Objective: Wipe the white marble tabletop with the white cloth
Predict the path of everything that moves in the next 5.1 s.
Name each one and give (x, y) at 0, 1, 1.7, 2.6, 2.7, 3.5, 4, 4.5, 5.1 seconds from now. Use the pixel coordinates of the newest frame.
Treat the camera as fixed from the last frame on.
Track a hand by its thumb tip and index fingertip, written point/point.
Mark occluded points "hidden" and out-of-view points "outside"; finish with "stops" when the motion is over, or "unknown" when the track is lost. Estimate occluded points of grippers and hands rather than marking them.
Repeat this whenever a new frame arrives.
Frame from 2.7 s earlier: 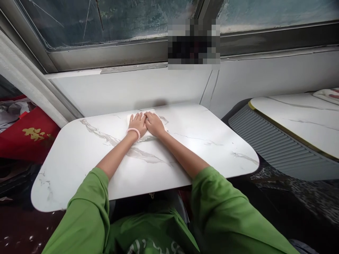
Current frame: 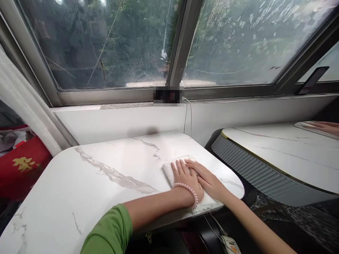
folded white cloth: (190, 183) (188, 166) (182, 163) (185, 166) (194, 172) (213, 177) (183, 143) (180, 142) (216, 187)
left hand: (198, 181)/(188, 164) (192, 162)/(187, 152) (188, 158)/(183, 150) (195, 165)/(187, 150) (204, 171)/(195, 155) (219, 172)/(212, 161) (186, 137)/(183, 133) (185, 138)/(182, 133) (225, 185)/(215, 169)
right hand: (194, 174)/(183, 166) (166, 109)/(167, 100) (162, 102)/(165, 99) (185, 153)/(178, 150) (192, 157)/(184, 153) (213, 162)/(203, 156) (183, 132)/(178, 131) (183, 132)/(178, 132) (220, 174)/(208, 165)

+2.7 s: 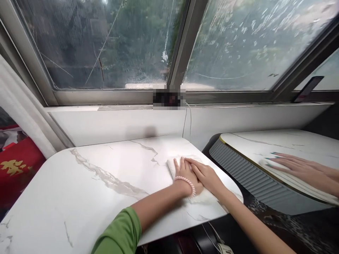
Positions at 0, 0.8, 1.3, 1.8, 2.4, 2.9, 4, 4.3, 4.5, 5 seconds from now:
folded white cloth: (193, 178) (212, 184) (182, 146) (179, 146) (215, 195) (192, 174) (168, 180) (172, 207) (172, 203) (145, 156)
left hand: (203, 177)/(193, 160) (218, 179)/(210, 167) (184, 141)/(181, 137) (184, 142)/(181, 136) (224, 193)/(214, 175) (198, 170)/(193, 159) (177, 178)/(171, 164) (184, 210)/(178, 186) (180, 202)/(174, 181) (146, 152)/(147, 145)
right hand: (192, 163)/(183, 158) (212, 169)/(202, 162) (182, 136)/(177, 134) (182, 136)/(177, 136) (219, 182)/(207, 171) (197, 162)/(188, 157) (173, 172)/(167, 161) (179, 202)/(173, 181) (174, 193)/(168, 175) (146, 148)/(144, 144)

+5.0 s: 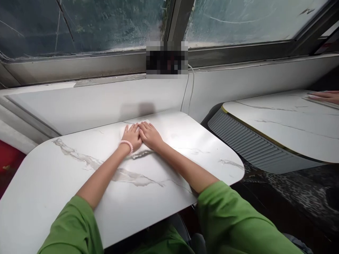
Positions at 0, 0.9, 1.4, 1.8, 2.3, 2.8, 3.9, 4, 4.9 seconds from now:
folded white cloth: (139, 139) (143, 169) (138, 196) (118, 147) (118, 136) (124, 177) (92, 141) (92, 145) (62, 178)
left hand: (141, 135)/(141, 127) (146, 163)/(145, 149) (139, 186)/(139, 169) (120, 142)/(122, 135) (119, 133)/(120, 127) (127, 172)/(127, 157) (92, 137)/(93, 130) (91, 142)/(93, 135) (63, 174)/(65, 161)
right hand: (140, 130)/(137, 126) (144, 159)/(142, 146) (135, 182)/(133, 166) (119, 138)/(118, 133) (118, 129)/(117, 127) (124, 168)/(122, 155) (91, 134)/(90, 129) (91, 139)/(89, 133) (60, 170)/(57, 159)

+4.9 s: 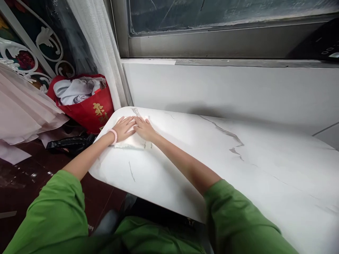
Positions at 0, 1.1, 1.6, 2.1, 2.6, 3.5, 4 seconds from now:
folded white cloth: (132, 133) (115, 147) (113, 153) (136, 114) (142, 128) (162, 142) (170, 118)
left hand: (135, 131)/(137, 122) (116, 147)/(120, 135) (113, 152)/(117, 136) (139, 112)/(142, 106) (143, 126)/(146, 117) (164, 140)/(166, 129) (172, 117)/(174, 110)
right hand: (135, 127)/(133, 118) (116, 142)/(118, 130) (110, 147)/(113, 134) (140, 108)/(139, 103) (144, 122)/(143, 115) (165, 134)/(162, 125) (175, 113)/(171, 108)

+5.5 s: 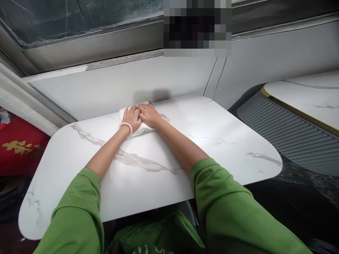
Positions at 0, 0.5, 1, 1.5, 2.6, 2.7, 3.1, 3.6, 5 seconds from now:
folded white cloth: (139, 119) (157, 143) (182, 172) (157, 126) (232, 169) (231, 168) (194, 130) (187, 104) (204, 122)
left hand: (140, 116)/(140, 109) (162, 142)/(157, 129) (193, 174)/(186, 150) (160, 123)/(160, 114) (248, 171)/(237, 148) (243, 168)/(232, 145) (202, 125)/(195, 112) (195, 99)/(191, 94) (215, 117)/(209, 107)
right hand: (140, 113)/(135, 109) (160, 136)/(153, 129) (185, 166)/(174, 149) (158, 117)/(151, 113) (239, 161)/(224, 147) (235, 158)/(220, 144) (199, 120)/(189, 114) (194, 97)/(187, 96) (214, 115)/(203, 110)

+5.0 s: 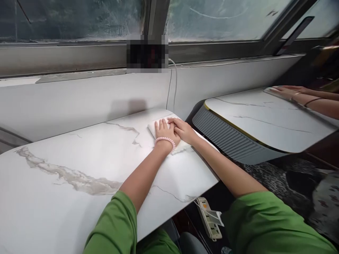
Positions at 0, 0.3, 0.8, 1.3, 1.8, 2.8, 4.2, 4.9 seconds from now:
folded white cloth: (168, 135) (162, 124) (160, 123) (175, 186) (145, 143) (145, 184) (114, 135) (115, 236)
left hand: (176, 130)/(171, 121) (166, 120)/(163, 113) (165, 120)/(161, 113) (192, 189)/(182, 164) (151, 138)/(149, 127) (150, 183)/(146, 163) (115, 133)/(116, 124) (116, 233)/(119, 206)
right hand: (175, 128)/(167, 124) (166, 118)/(159, 115) (165, 118)/(158, 115) (185, 179)/(172, 163) (150, 134)/(144, 131) (146, 176)/(139, 167) (115, 130)/(112, 123) (114, 223)/(105, 199)

